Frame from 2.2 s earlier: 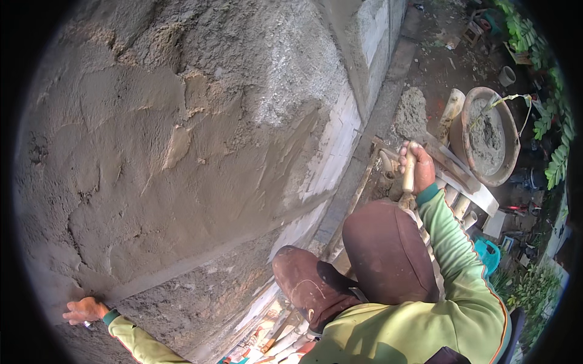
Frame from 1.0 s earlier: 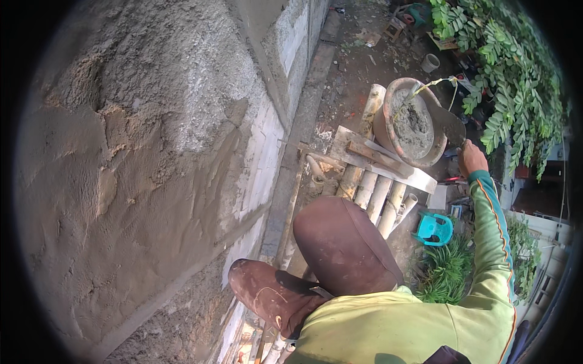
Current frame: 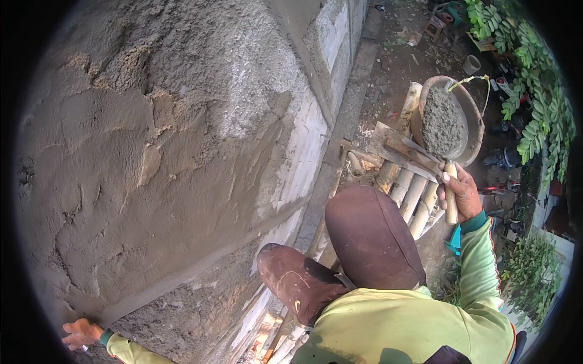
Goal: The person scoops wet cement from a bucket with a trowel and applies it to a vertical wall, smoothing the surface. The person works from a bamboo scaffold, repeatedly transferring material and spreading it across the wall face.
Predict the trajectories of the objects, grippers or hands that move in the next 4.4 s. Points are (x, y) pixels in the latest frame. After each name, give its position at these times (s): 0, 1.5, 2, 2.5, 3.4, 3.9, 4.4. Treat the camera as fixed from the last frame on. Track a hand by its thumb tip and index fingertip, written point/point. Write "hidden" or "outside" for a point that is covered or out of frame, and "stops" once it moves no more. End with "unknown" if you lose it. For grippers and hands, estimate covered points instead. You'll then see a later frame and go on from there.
wooden-handled metal trowel: (447, 155) (482, 136) (452, 141) (476, 156) (321, 107) (315, 107) (296, 94)
right hand: (443, 172)/(439, 165) (489, 146)/(493, 147) (455, 145)/(455, 153) (473, 173)/(471, 167) (306, 108)/(310, 108) (305, 109)/(306, 114) (299, 95)/(295, 102)

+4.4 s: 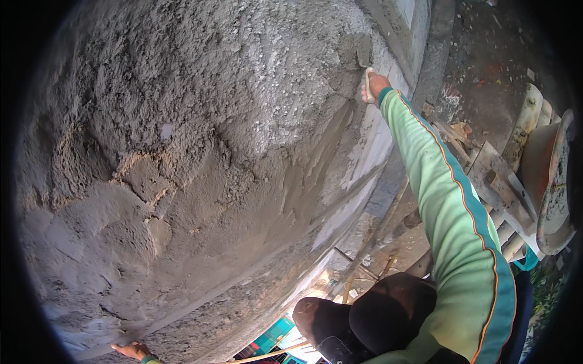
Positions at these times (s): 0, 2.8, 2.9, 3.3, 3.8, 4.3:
wooden-handled metal trowel: (365, 66) (427, 162) (418, 158) (397, 127) (385, 83) (357, 101)
left hand: (113, 344)/(115, 340) (115, 329)/(115, 331) (114, 332)/(113, 334) unknown
right hand: (369, 68)/(365, 77) (422, 179)/(422, 180) (414, 172)/(414, 173) (377, 133)/(381, 135) (380, 93)/(380, 99) (362, 106)/(357, 114)

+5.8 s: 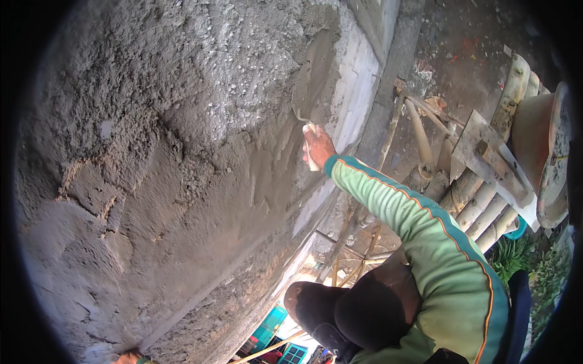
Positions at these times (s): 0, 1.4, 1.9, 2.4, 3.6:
wooden-handled metal trowel: (304, 111) hidden (560, 206) (516, 229) (369, 48)

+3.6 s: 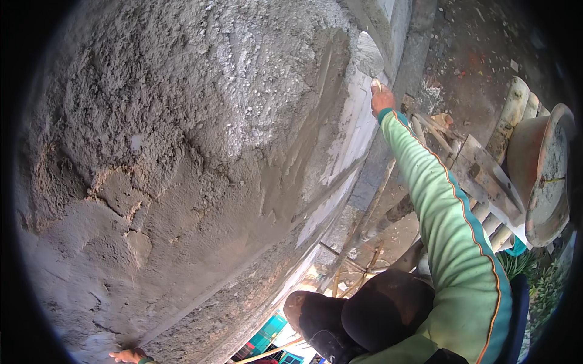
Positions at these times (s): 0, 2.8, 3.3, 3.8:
wooden-handled metal trowel: (373, 73) (544, 201) (551, 238) (491, 173)
right hand: (370, 86)/(375, 86) (544, 209)/(540, 216) (542, 256)/(541, 253) (439, 182)/(452, 167)

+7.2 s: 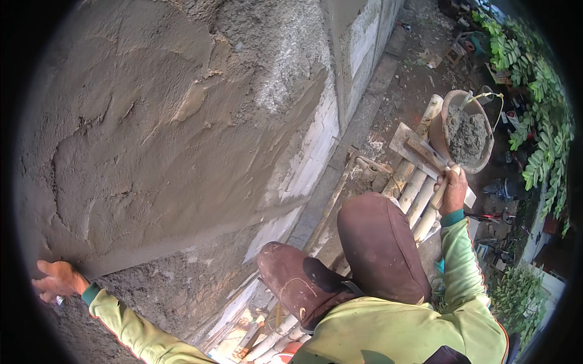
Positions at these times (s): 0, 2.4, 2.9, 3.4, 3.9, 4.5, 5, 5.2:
wooden-handled metal trowel: (457, 159) (484, 169) (288, 88) (319, 123) (269, 150) (298, 123) (265, 184) (283, 161)
right hand: (445, 168)/(444, 165) (481, 176)/(478, 172) (274, 102)/(281, 96) (319, 126)/(313, 133) (266, 158)/(265, 164) (296, 131)/(293, 137) (264, 188)/(258, 196) (285, 165)/(275, 173)

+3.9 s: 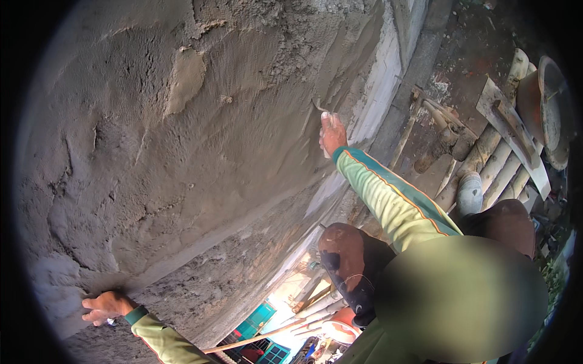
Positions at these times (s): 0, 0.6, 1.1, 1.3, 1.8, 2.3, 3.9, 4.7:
wooden-handled metal trowel: (326, 105) (358, 68) (324, 145) (344, 114) (319, 152) (319, 122) (328, 117) (300, 153)
right hand: (323, 115)/(322, 121) (358, 78)/(355, 85) (323, 151)/(317, 160) (347, 121)/(336, 130) (321, 157)/(309, 167) (318, 129)/(313, 141) (321, 128)/(326, 130) (296, 163)/(293, 168)

